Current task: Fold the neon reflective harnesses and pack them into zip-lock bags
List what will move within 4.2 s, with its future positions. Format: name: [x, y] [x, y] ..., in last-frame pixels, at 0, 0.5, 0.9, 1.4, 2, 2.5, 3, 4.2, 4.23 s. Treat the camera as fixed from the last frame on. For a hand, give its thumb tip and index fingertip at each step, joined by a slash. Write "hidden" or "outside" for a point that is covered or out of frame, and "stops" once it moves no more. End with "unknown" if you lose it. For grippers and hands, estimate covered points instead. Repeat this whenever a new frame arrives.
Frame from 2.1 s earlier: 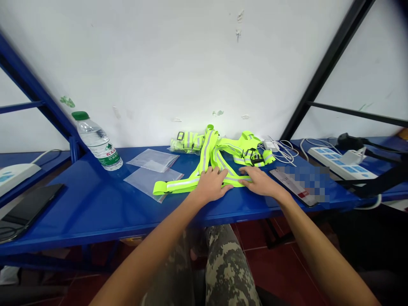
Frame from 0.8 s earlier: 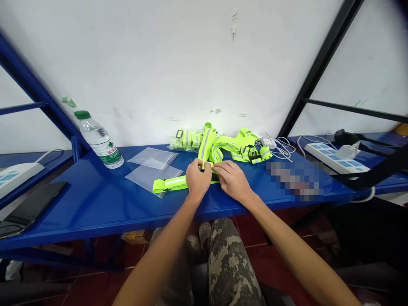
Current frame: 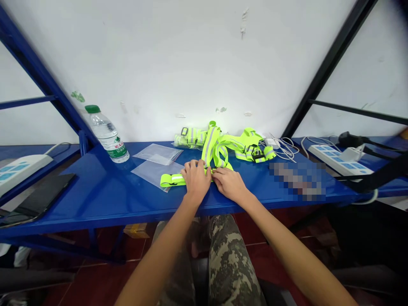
neon reflective harness: [210, 158] [209, 160] [209, 157] [212, 154] [212, 155] [216, 160] [216, 162] [220, 161] [220, 161]
left hand: [208, 168]/[205, 165] [185, 176]/[172, 176] [194, 158]/[192, 149] [227, 167]/[229, 164] [219, 176]/[218, 172] [219, 181]/[217, 184] [219, 187]/[217, 191] [230, 190]/[227, 181] [229, 189]/[227, 181]
right hand: [215, 178]/[211, 179] [215, 178]/[210, 177] [216, 179]/[210, 176] [219, 182]/[213, 178] [224, 179]/[220, 177] [240, 155]/[244, 147] [221, 124]/[219, 122] [232, 193]/[225, 191] [233, 192]/[225, 190]

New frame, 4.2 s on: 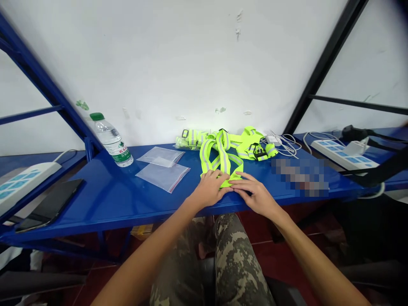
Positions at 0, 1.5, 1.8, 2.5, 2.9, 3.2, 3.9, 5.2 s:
neon reflective harness: [222, 162] [223, 172] [223, 166] [220, 168] [219, 168] [215, 167] [220, 166] [216, 164]
left hand: [232, 189]/[230, 180] [239, 209]/[230, 196] [237, 184]/[229, 183] [233, 176]/[225, 178] [232, 176]/[225, 178] [228, 173]/[224, 177] [226, 170]/[223, 169] [214, 161]/[213, 159]
right hand: [236, 191]/[228, 190] [237, 201]/[231, 199] [235, 181]/[229, 178] [231, 176]/[227, 175] [231, 166]/[237, 171] [222, 164]/[220, 163] [223, 196]/[222, 174] [222, 167]/[220, 163]

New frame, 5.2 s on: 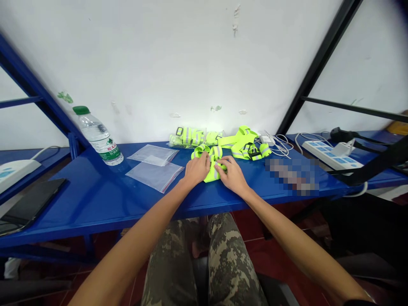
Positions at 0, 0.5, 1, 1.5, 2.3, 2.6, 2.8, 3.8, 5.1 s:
neon reflective harness: [210, 163] [211, 162] [209, 158] [210, 167] [210, 163] [209, 165] [209, 164] [209, 166] [202, 154]
left hand: [208, 160]/[207, 158] [207, 161]/[209, 160] [209, 160]/[207, 163] [204, 158]/[205, 162] [207, 154]/[205, 161] [204, 152]/[202, 161] [201, 151]/[200, 156] [210, 152]/[203, 159] [200, 144]/[193, 148]
right hand: [216, 166]/[214, 162] [212, 180]/[211, 168] [214, 165]/[212, 165] [211, 159]/[214, 167] [213, 173]/[208, 167] [211, 161]/[209, 159] [208, 155]/[209, 159] [214, 177]/[208, 155] unknown

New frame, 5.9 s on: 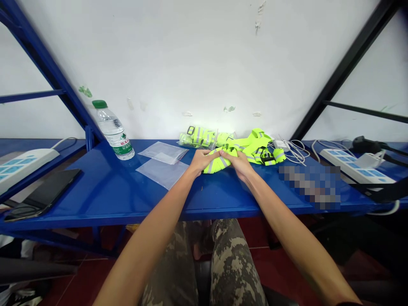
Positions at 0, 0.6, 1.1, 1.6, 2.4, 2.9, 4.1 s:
clear zip-lock bag: [164, 153] [164, 153] [164, 153] [167, 153] [184, 155] [185, 153] [189, 149]
left hand: [223, 153]/[219, 157] [225, 157]/[217, 151] [212, 145]/[212, 146] [194, 158]/[184, 141] [208, 159]/[202, 145] [207, 151]/[204, 142] [217, 153]/[219, 147]
right hand: [219, 153]/[221, 150] [214, 162]/[216, 154] [211, 163]/[213, 155] [212, 158]/[218, 151] [221, 151]/[224, 149] [219, 154]/[223, 151] [217, 150]/[218, 147]

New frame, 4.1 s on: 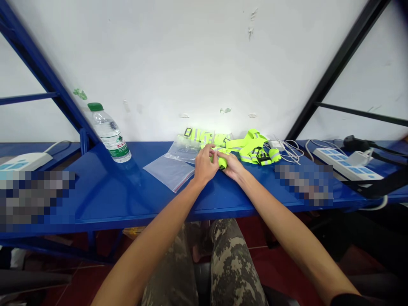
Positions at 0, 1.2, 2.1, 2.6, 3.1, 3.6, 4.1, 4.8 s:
neon reflective harness: [218, 158] [213, 154] [212, 156] [211, 155] [207, 153] stops
clear zip-lock bag: [187, 150] [201, 156] [202, 156] [204, 156] stops
left hand: [215, 154]/[217, 148] [218, 157]/[221, 152] [224, 164]/[216, 147] [220, 159]/[211, 144] [212, 154]/[206, 143] [210, 159]/[209, 152] [211, 161]/[212, 159] [214, 167]/[216, 163]
right hand: [214, 151]/[216, 148] [215, 156]/[217, 156] [221, 152]/[218, 152] [219, 151]/[217, 149] [219, 154]/[217, 154] [221, 156]/[218, 155] [223, 159]/[218, 156] [223, 161]/[223, 156]

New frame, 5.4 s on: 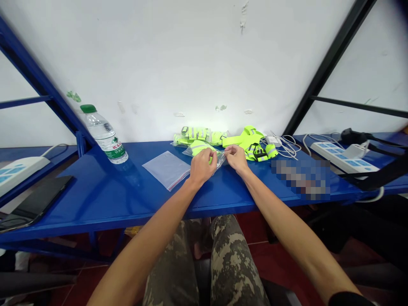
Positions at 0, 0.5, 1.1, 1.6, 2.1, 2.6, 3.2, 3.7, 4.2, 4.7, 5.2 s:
neon reflective harness: [202, 151] [203, 153] [203, 156] [202, 156] [203, 156] [202, 155] [203, 155] [203, 155] [203, 155] [209, 159] [207, 156]
clear zip-lock bag: [203, 153] [205, 155] [204, 156] [203, 156] [204, 157] [203, 156] [204, 156] [204, 156] [204, 156] [211, 158] [209, 156]
left hand: [215, 153]/[214, 158] [223, 151]/[222, 147] [221, 151]/[219, 147] [221, 151]/[218, 145] [220, 152]/[218, 145] [220, 151]/[219, 145] [221, 152]/[220, 147] [221, 152]/[220, 147] [222, 152]/[220, 146] [227, 151]/[221, 147] [220, 143]/[216, 142]
right hand: [226, 153]/[225, 150] [227, 147]/[228, 144] [219, 150]/[221, 153] [220, 149]/[222, 152] [221, 150]/[223, 147] [222, 150]/[223, 144] [222, 147]/[225, 141] [224, 146]/[225, 140] [225, 145]/[227, 142] [225, 143]/[229, 138] [221, 147]/[223, 145]

